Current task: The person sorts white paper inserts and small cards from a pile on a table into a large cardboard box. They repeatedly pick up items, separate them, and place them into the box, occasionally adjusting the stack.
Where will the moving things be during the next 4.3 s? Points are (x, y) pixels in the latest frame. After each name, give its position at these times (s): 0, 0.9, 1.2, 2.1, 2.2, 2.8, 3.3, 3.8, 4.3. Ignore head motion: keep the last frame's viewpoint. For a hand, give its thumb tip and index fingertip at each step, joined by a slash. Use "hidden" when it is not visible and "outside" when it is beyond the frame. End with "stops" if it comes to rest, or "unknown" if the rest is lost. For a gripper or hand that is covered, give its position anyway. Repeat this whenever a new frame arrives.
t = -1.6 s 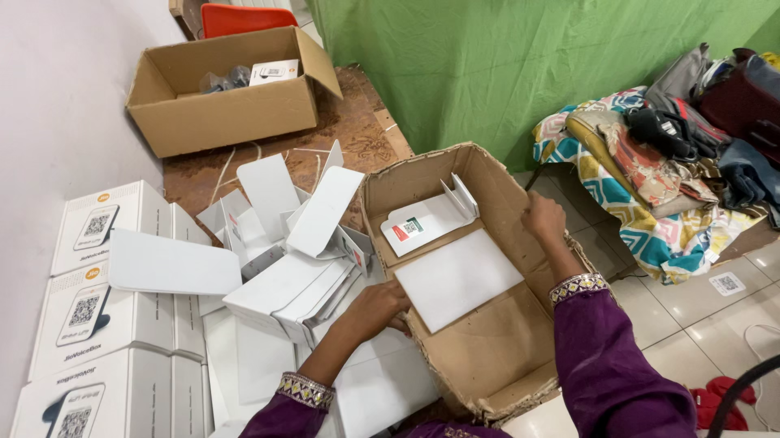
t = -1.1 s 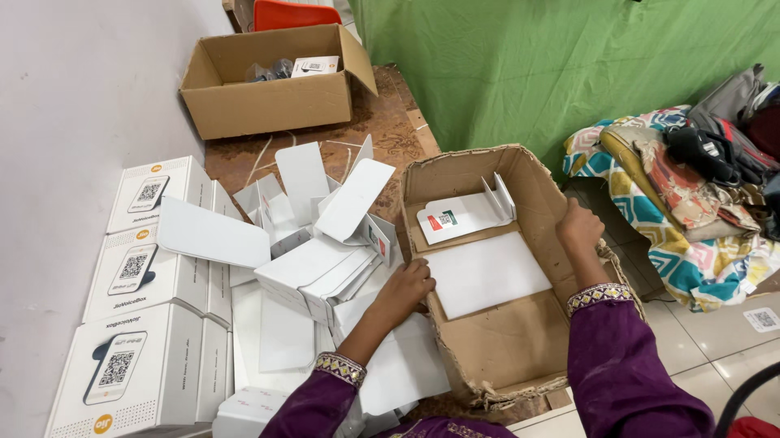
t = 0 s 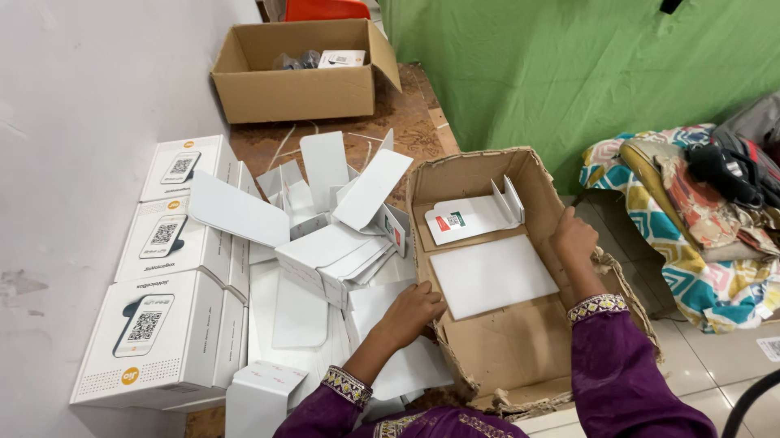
white L-shaped QR insert: (373, 190) (373, 190) (368, 196) (365, 202) (362, 195) (354, 289) (339, 267) (338, 270) (339, 262)
white L-shaped QR insert: (392, 229) (392, 229) (392, 229) (392, 229) (392, 229) (392, 229) (368, 210) (366, 215) (390, 222)
left hand: (434, 316)/(435, 314) (361, 261)/(357, 250) (348, 242)/(343, 231) (346, 244)/(340, 230) (342, 243)/(337, 231) (334, 274)/(335, 253) (325, 270)/(296, 240) (321, 266)/(289, 249) (321, 267)/(303, 252)
right hand: (562, 231)/(569, 220) (379, 244)/(373, 234) (369, 230)/(368, 223) (370, 219)/(373, 212) (375, 226)/(378, 215) (383, 260)/(377, 260) (385, 248)/(378, 226) (387, 243)/(379, 237) (422, 230)/(419, 211)

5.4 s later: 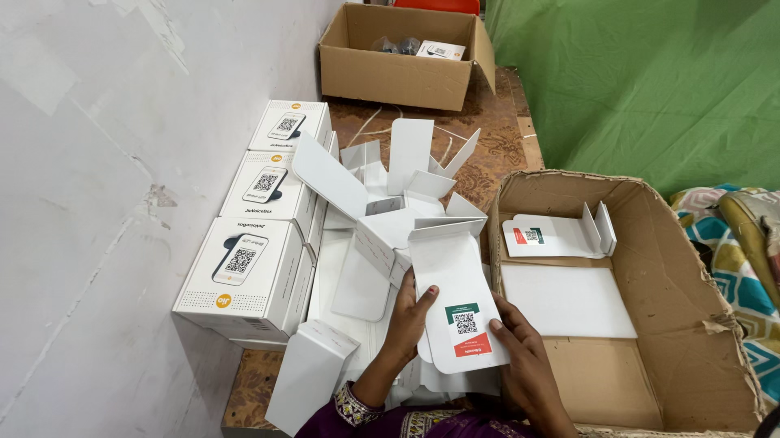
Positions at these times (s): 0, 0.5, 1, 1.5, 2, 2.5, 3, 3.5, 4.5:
white L-shaped QR insert: (456, 298) (462, 291) (471, 288) (477, 286) (492, 285) (481, 291) (479, 302) (472, 313) (517, 308)
white L-shaped QR insert: (386, 235) (386, 235) (391, 233) (391, 231) (380, 246) (446, 328) (431, 332) (432, 331) (472, 301)
left hand: (436, 286)/(426, 260) (439, 281)/(433, 259) (396, 266)/(352, 213) (401, 262)/(351, 206) (390, 259)/(361, 206) (448, 286)/(442, 255) (432, 245)/(445, 233) (434, 232)/(452, 240) (436, 325)/(414, 287)
right hand: (493, 322)/(488, 300) (475, 333)/(484, 296) (484, 329)/(492, 295) (487, 327)/(496, 295) (495, 326)/(511, 293) (480, 333)/(495, 297) (473, 338)/(483, 306) (461, 344)/(463, 315) (487, 334)/(507, 305)

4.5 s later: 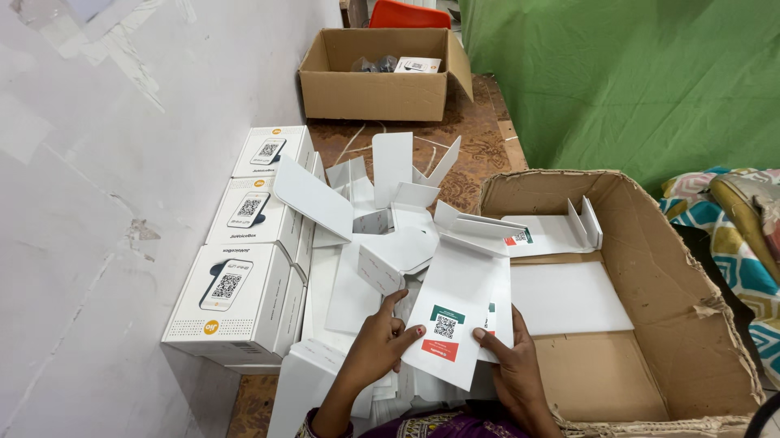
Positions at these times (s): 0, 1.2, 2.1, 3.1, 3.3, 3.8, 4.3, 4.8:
white L-shaped QR insert: (456, 302) (457, 297) (456, 295) (473, 294) (482, 290) (455, 303) (464, 303) (474, 306)
white L-shaped QR insert: (396, 255) (396, 255) (387, 257) (371, 250) (363, 252) (420, 343) (425, 340) (436, 325)
left hand: (423, 328)/(401, 294) (436, 314)/(419, 282) (405, 290)/(353, 246) (360, 259)/(333, 230) (341, 263)/(314, 232) (423, 284)/(407, 279) (399, 290)/(395, 275) (405, 263)/(382, 235)
right hand: (476, 332)/(494, 302) (462, 344)/(480, 300) (466, 339)/(479, 302) (479, 334)/(501, 302) (484, 332)/(505, 298) (466, 340)/(476, 311) (470, 340)/(480, 314) (476, 331)/(478, 314)

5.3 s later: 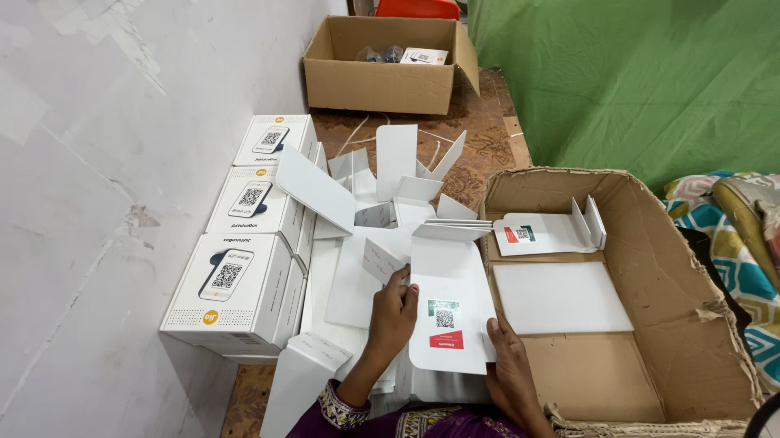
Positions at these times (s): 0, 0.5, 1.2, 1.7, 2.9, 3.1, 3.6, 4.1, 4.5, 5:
white L-shaped QR insert: (447, 302) (462, 300) (477, 295) (465, 299) (434, 337) (433, 345) hidden hidden hidden hidden
white L-shaped QR insert: (385, 258) (392, 255) (378, 244) (394, 291) (474, 303) (472, 307) (458, 311) (459, 300) stops
white L-shaped QR insert: (314, 190) (314, 190) (314, 190) (314, 190) (314, 190) (314, 190) (314, 190) (314, 191) (321, 188) (363, 187)
left hand: (415, 289)/(410, 271) (365, 264)/(355, 236) (359, 242)/(355, 236) (360, 248)/(368, 230) (442, 296)/(430, 271) (446, 299)/(434, 276) (424, 286)/(422, 286) (338, 215)/(317, 216) (313, 205)/(317, 206) (348, 195)/(344, 190)
right hand: (491, 320)/(483, 308) (474, 338)/(485, 310) (485, 332)/(498, 305) (478, 333)/(488, 306) (497, 336)/(488, 326) (504, 329)/(489, 317) (483, 345)/(486, 312) (476, 341)/(485, 310) stops

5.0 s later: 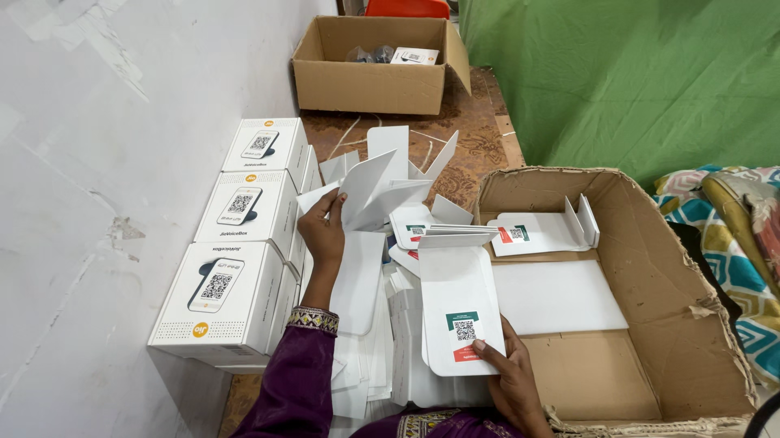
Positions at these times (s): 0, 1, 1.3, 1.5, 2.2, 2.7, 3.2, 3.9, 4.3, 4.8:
white L-shaped QR insert: (461, 304) (490, 317) hidden hidden hidden hidden hidden hidden hidden hidden
white L-shaped QR insert: (357, 189) (449, 331) (467, 321) (466, 320) (469, 316) (472, 314) (466, 316) hidden hidden hidden
white L-shaped QR insert: (388, 204) (388, 204) (388, 204) (388, 204) (392, 222) (389, 223) (381, 300) (476, 329) (462, 351) (507, 399)
left hand: (343, 195)/(338, 189) (409, 326)/(415, 324) (426, 327)/(438, 328) (420, 320)/(439, 324) (402, 243)/(408, 250) (381, 249)/(382, 242) (341, 313)/(355, 297) (441, 322)/(428, 315) (435, 286)/(438, 269) (485, 318)/(485, 296)
right hand: (475, 342)/(483, 310) (507, 325)/(487, 312) (482, 340)/(492, 315) (477, 346)/(490, 314) (482, 340)/(491, 313) (485, 338)/(492, 312) (485, 337)/(489, 313) (485, 345)/(493, 317) (472, 369)/(490, 324) (494, 349)/(532, 280)

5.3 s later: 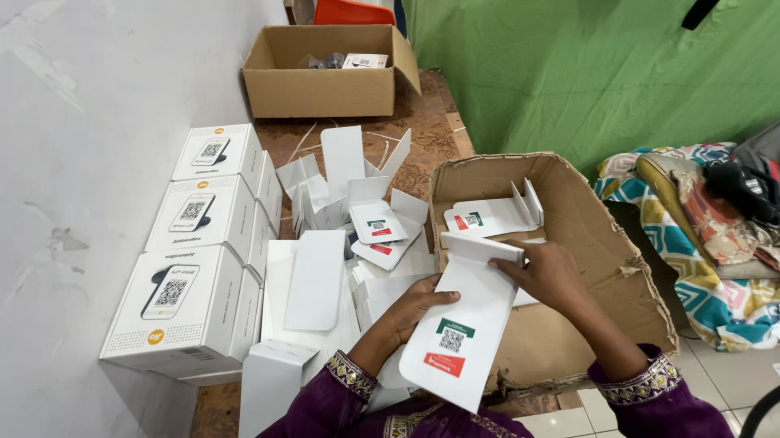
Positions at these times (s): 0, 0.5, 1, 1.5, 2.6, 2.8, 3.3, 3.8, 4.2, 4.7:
white L-shaped QR insert: (463, 320) (523, 239) (524, 254) (510, 249) (509, 256) (509, 255) (510, 254) (504, 261) (490, 220) (487, 214)
left hand: (457, 298)/(459, 279) (469, 242)/(475, 243) (479, 243)/(472, 250) (482, 245)/(462, 249) (475, 235)/(459, 230) (480, 237)/(462, 230) (470, 239)/(465, 244) (470, 246)/(453, 259) (458, 223)/(435, 226) (464, 218)/(457, 217)
right hand: (494, 264)/(504, 251) (570, 224)/(586, 224) (558, 251)/(568, 252) (546, 253)/(558, 254) (521, 230)/(534, 204) (521, 229)/(533, 204) (530, 242)/(543, 205) (546, 252)/(552, 252) (530, 217)/(537, 218) (522, 218)/(544, 206)

